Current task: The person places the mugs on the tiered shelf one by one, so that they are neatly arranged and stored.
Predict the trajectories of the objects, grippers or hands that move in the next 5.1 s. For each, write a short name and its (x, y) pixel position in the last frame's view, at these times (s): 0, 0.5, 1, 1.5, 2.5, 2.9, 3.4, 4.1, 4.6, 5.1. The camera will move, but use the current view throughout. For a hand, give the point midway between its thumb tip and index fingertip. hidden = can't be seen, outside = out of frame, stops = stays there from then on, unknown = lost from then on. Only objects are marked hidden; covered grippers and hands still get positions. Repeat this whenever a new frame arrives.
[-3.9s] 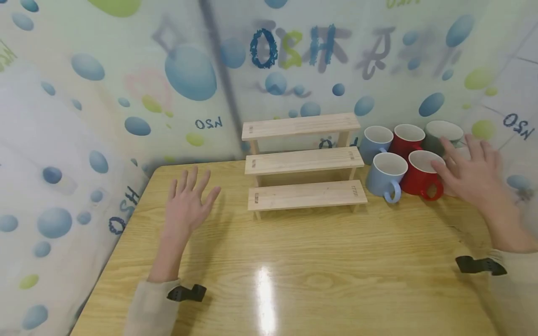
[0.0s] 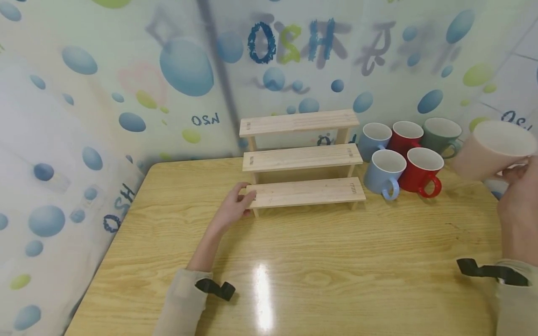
pink mug: hidden hidden (413, 131) (360, 119) (292, 110) (279, 107) (267, 102) stops

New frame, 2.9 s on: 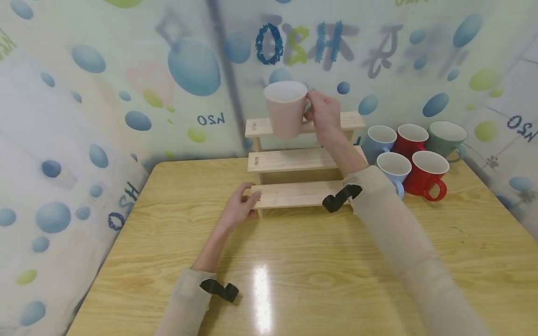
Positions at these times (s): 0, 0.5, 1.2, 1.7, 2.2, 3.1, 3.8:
pink mug: (286, 108) (273, 103) stops
right hand: (307, 102) (293, 96) (291, 91) (299, 87) (318, 94) (386, 100) (452, 121)

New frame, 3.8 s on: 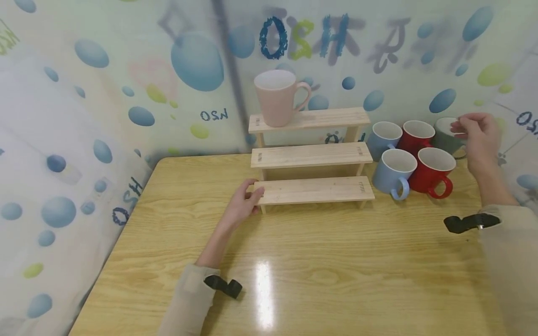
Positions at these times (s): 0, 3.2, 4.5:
green mug: (448, 134) (458, 94) (349, 97)
right hand: (460, 118) (495, 98) (378, 91)

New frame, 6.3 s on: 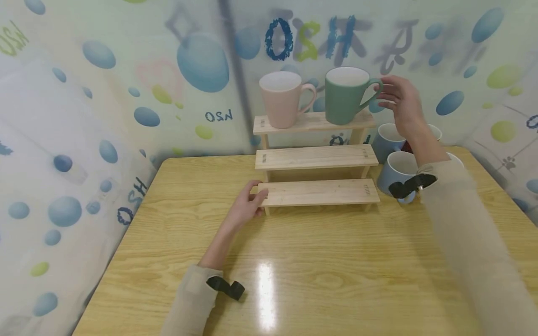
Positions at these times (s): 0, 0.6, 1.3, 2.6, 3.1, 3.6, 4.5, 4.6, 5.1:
red mug: (455, 161) (455, 161) (455, 161) (455, 161) (445, 170) (441, 174) (476, 158) (481, 156) (433, 149)
right hand: (380, 79) (423, 94) (469, 135) unknown

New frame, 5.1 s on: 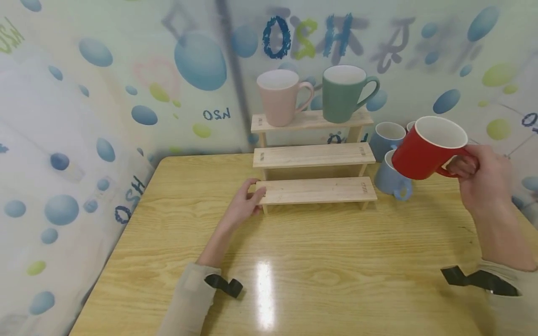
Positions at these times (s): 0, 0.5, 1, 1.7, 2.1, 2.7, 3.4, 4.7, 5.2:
red mug: (429, 147) (370, 150) (335, 152) (312, 151) (291, 147) (280, 144) stops
right hand: (462, 151) (400, 151) (362, 151) (332, 149) (309, 142) (296, 136) (297, 134) (319, 136) (347, 139)

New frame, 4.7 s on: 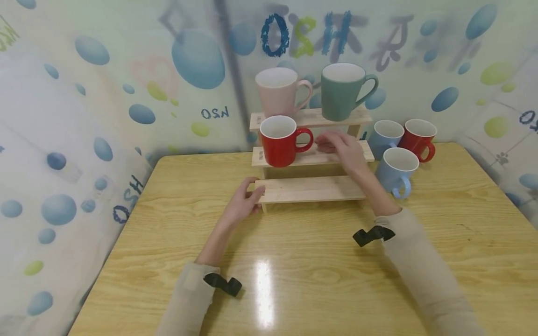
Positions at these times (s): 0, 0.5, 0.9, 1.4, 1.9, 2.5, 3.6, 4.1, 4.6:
red mug: (417, 138) (417, 138) (417, 138) (417, 138) (417, 138) (418, 138) (435, 148) (437, 137) (440, 123)
right hand: (318, 135) (346, 137) (371, 139) (422, 140) (441, 145) (421, 147) (453, 152) unknown

